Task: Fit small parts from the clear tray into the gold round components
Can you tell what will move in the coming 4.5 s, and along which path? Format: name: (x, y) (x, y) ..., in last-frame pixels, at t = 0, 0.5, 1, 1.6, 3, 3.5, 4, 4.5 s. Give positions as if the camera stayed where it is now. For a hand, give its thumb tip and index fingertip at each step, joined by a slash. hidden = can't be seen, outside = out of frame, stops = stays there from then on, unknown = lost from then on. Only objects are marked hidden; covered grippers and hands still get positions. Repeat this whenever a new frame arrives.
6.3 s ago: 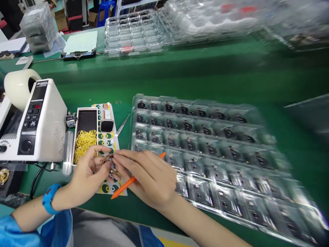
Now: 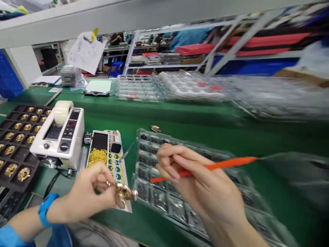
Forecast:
orange plastic stick: (205, 169) (210, 178) (215, 189) (152, 186) (163, 186) (168, 200) (140, 184) (152, 185)
gold round component: (124, 192) (124, 162) (116, 158) (117, 158) (118, 165) (115, 170) (120, 171) (119, 169)
left hand: (116, 194)/(109, 189) (129, 160)/(113, 161) (119, 157)/(115, 149) (117, 158)/(117, 152) (123, 167)/(122, 159) (121, 172)/(120, 168) (119, 179)/(128, 162) (116, 173)/(125, 159)

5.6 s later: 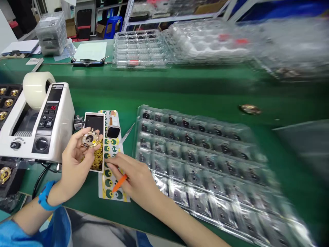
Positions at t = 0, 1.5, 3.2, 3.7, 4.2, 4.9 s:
orange plastic stick: (121, 183) (138, 164) (121, 156) (122, 159) (164, 155) (162, 150)
gold round component: (90, 140) (117, 148) (110, 143) (111, 145) (116, 143) (128, 155)
left hand: (94, 146)/(90, 131) (135, 162)/(124, 164) unknown
right hand: (109, 162)/(106, 166) (129, 157)/(123, 162) (109, 153)/(114, 149) (105, 154)/(114, 152) (143, 146)/(139, 151) (132, 154)/(134, 159)

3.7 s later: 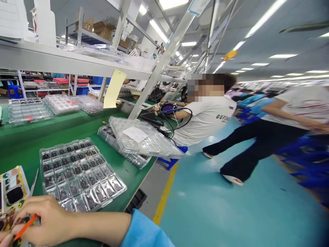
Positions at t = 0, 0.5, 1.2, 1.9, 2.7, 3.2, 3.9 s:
orange plastic stick: (27, 226) (44, 197) (46, 193) (46, 196) (39, 200) (48, 189) (37, 224)
gold round component: (9, 220) (6, 217) (23, 219) (25, 220) (22, 222) (13, 227) (17, 227)
small dark part: hidden hidden (23, 220) (24, 221) (22, 220) (15, 227) hidden
right hand: (0, 240)/(16, 225) (26, 202)/(25, 209) (26, 215)/(32, 217) (29, 214)/(32, 220) (29, 216)/(35, 222) (35, 202)/(30, 204) (24, 219)/(18, 227)

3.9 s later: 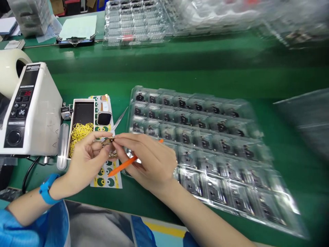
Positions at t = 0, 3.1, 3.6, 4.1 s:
orange plastic stick: (135, 158) hidden hidden (109, 156)
gold round component: (109, 144) hidden hidden (96, 145)

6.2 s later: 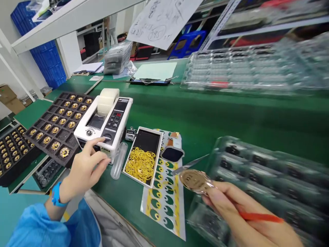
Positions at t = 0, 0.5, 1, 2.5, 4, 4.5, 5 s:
orange plastic stick: (254, 217) (261, 195) (241, 194) (209, 195) hidden (276, 115) (302, 204)
gold round component: (195, 181) (213, 187) (200, 188) (187, 192) hidden (245, 119) (245, 119)
gold round component: (33, 132) (33, 132) (33, 132) (33, 132) (33, 132) (31, 133) (184, 213)
left hand: (104, 157)/(103, 164) (210, 184)/(181, 191) (196, 187)/(178, 194) (211, 185)/(197, 190) (90, 149)/(94, 147) (40, 129)/(35, 135) (173, 189)/(168, 198)
right hand: (203, 189)/(197, 196) (246, 193)/(215, 202) (231, 188)/(209, 204) (206, 190)/(202, 212) unknown

